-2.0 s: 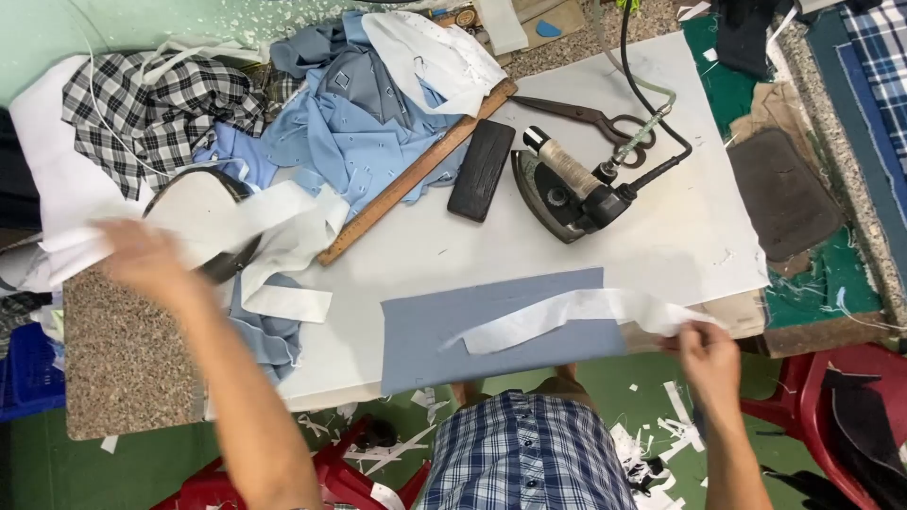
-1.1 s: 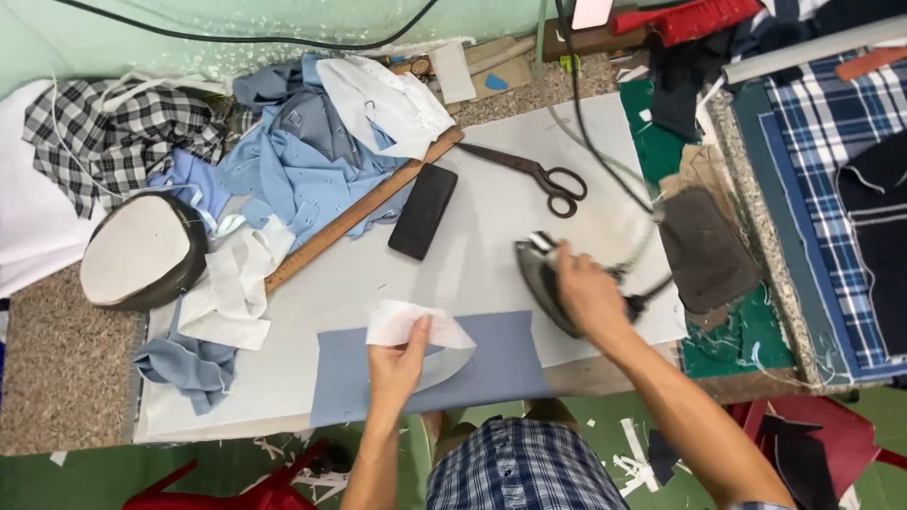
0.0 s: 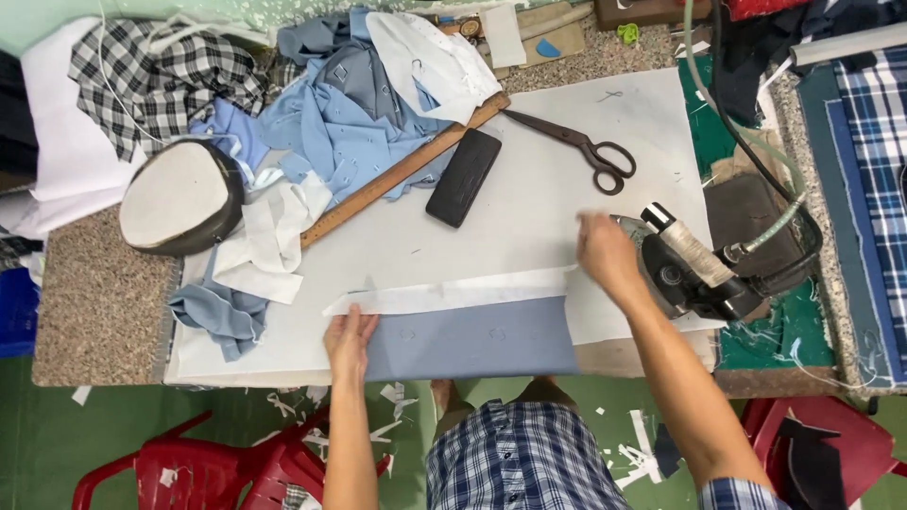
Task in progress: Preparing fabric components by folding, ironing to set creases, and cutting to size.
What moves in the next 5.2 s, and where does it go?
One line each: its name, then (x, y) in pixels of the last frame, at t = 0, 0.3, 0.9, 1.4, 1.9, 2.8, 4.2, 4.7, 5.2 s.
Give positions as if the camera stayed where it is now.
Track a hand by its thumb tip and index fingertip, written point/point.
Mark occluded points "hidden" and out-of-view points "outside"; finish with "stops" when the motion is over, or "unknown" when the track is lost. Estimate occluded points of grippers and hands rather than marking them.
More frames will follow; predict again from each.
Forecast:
white interfacing strip: (456, 293) (451, 293) (451, 293) (451, 293) (451, 293) (424, 295) (448, 289) stops
large tailor's scissors: (581, 142) (577, 144) (588, 160) (623, 359) (607, 343) (320, 358) (542, 165) stops
left hand: (355, 305)/(348, 313) (379, 353)/(350, 346) (556, 336)/(540, 296) (559, 345)/(548, 301) (561, 340)/(551, 298) (300, 301)/(297, 302) (404, 337)/(398, 318) (397, 285)/(394, 288) (445, 296)/(438, 292)
right hand: (583, 245)/(580, 221) (604, 173)/(604, 164) (598, 198)/(601, 170) (630, 412)/(641, 386) (609, 384)/(606, 391) (314, 389)/(320, 397) (576, 335)/(608, 304) (544, 314)/(551, 302) (523, 334)/(533, 317)

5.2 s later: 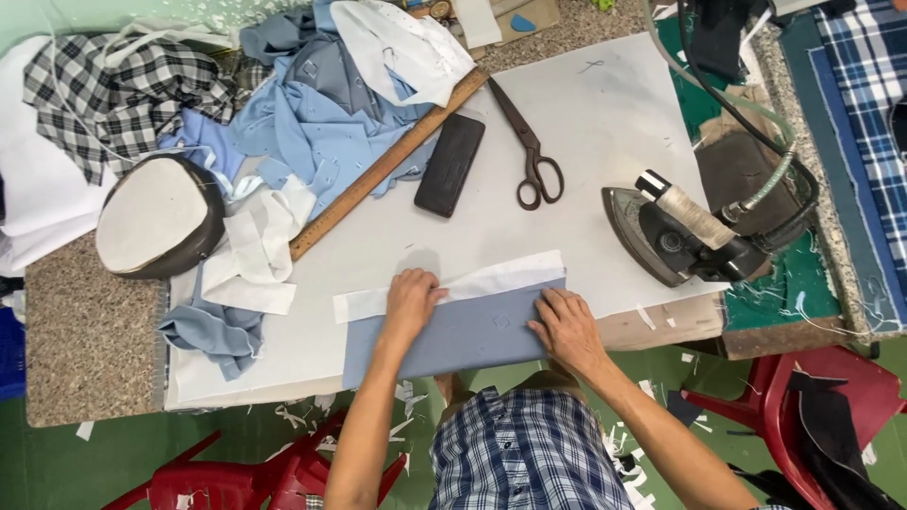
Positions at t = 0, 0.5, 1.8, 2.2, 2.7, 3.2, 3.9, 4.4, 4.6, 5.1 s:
white interfacing strip: (451, 288) (433, 261) (461, 295) (451, 295) stops
left hand: (445, 292)/(437, 288) (408, 285)/(410, 284) (375, 316)/(368, 314) (417, 332)/(391, 303) stops
right hand: (529, 321)/(537, 303) (540, 299)/(551, 272) (570, 292)/(559, 278) (515, 329)/(523, 296) (537, 326)/(547, 287) (561, 281)/(567, 279) (549, 284)/(561, 273) stops

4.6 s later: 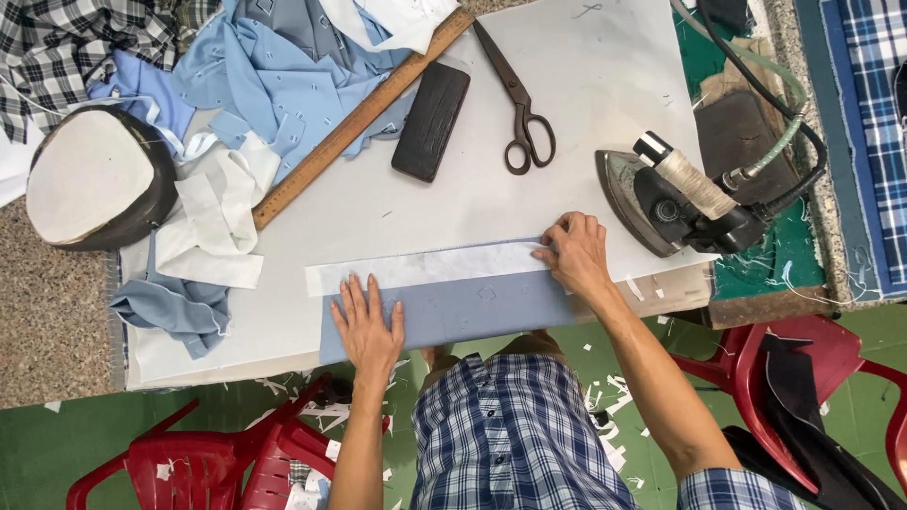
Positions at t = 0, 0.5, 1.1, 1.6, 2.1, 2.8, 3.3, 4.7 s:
left hand: (399, 304)/(372, 277) (398, 303)/(371, 276) (399, 304)/(371, 276) (399, 303)/(372, 276) (491, 257)/(497, 237) (519, 307)/(518, 274) (505, 303)/(489, 267) (385, 303)/(365, 280)
right hand: (537, 254)/(548, 245) (539, 254)/(547, 242) (521, 273)/(523, 275) (545, 259)/(564, 248) (548, 269)/(550, 267) (550, 256)/(554, 253) (555, 253)/(565, 229) (504, 284)/(508, 249)

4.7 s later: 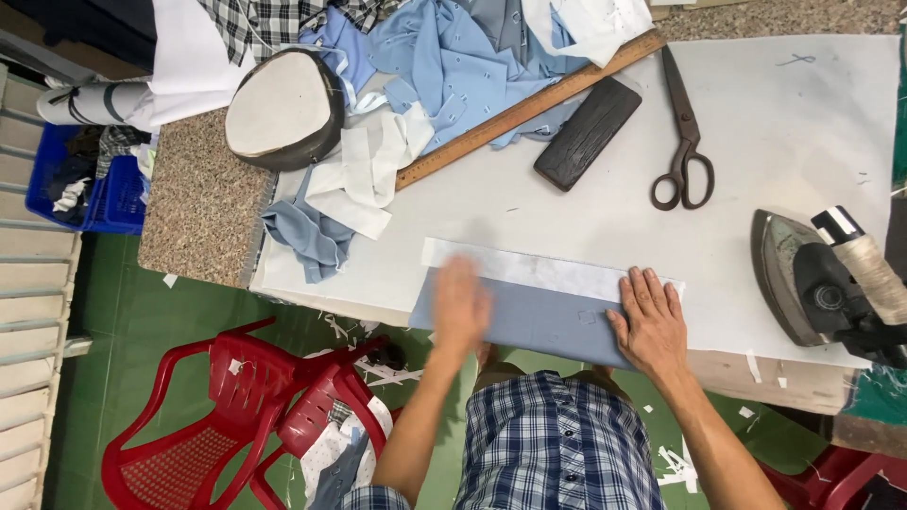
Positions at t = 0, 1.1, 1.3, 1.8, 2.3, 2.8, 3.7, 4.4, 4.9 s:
white interfacing strip: (550, 273) (550, 273) (550, 273) (550, 273) (550, 273) (550, 273) (564, 247) (552, 281) (547, 280)
steam iron: (829, 283) (829, 283) (836, 282) (831, 277) (801, 235) (819, 245) stops
left hand: (486, 291)/(476, 263) (599, 322)/(589, 302) (656, 309)/(644, 279) (693, 311)/(672, 292) (633, 319)/(623, 294) (606, 297)/(601, 276) (444, 226)/(457, 215) (443, 243)/(457, 232) (443, 240)/(456, 229)
right hand: (607, 312)/(622, 280) (805, 330)/(844, 312) (850, 323)/outside (847, 261)/(860, 238) (811, 225)/(844, 183) (690, 314)/(682, 304) (715, 248)/(709, 239) (695, 300)/(686, 291) (688, 302)/(680, 293)

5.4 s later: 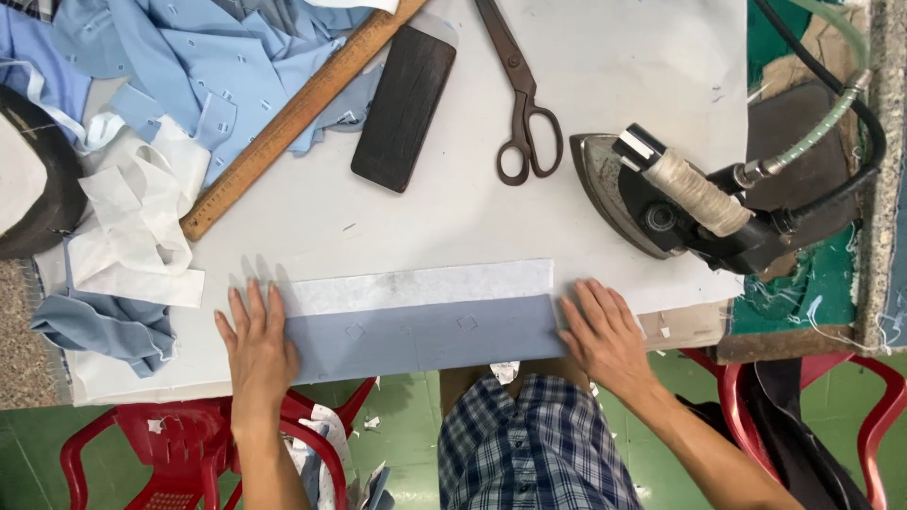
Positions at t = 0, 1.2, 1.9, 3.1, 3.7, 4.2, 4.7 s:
steam iron: (672, 203) (648, 253) (509, 281) (495, 283) (466, 287) (413, 291) (408, 305)
left hand: (280, 340)/(273, 290) (518, 330)/(496, 307) (390, 321)/(355, 287) (316, 366)/(294, 342) (345, 334)/(307, 298) (288, 329)/(250, 302) (311, 355)/(277, 343)
right hand: (557, 327)/(558, 300) (633, 273)/(645, 218) (465, 324)/(475, 280) (472, 337)/(462, 280) (420, 335)/(431, 291) (356, 339)/(367, 298) (359, 360)/(357, 312)

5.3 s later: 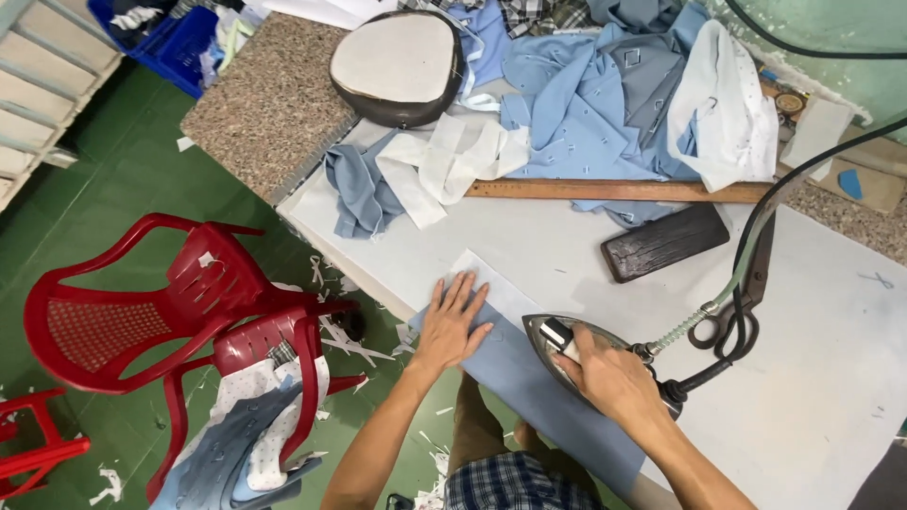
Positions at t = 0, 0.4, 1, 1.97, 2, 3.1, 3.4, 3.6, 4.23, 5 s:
steam iron: (590, 357) (563, 344) (494, 270) (498, 286) (497, 287) (465, 282) (458, 283) (467, 270) (466, 280) (465, 278)
dark wooden pressing block: (665, 242) (665, 242) (665, 242) (663, 282) (661, 289) (406, 245) stops
left hand: (493, 324)/(490, 286) (488, 306)/(493, 274) (431, 315)/(443, 299) (661, 299)/(660, 270) (661, 312)/(664, 281) (407, 262)/(412, 227) stops
right hand: (556, 358)/(579, 336) (528, 348)/(552, 325) (461, 275)/(486, 265) (467, 279)/(484, 265) (467, 281)/(485, 267) (462, 245)/(481, 268) (462, 255)/(474, 279) (472, 241)/(484, 265) stops

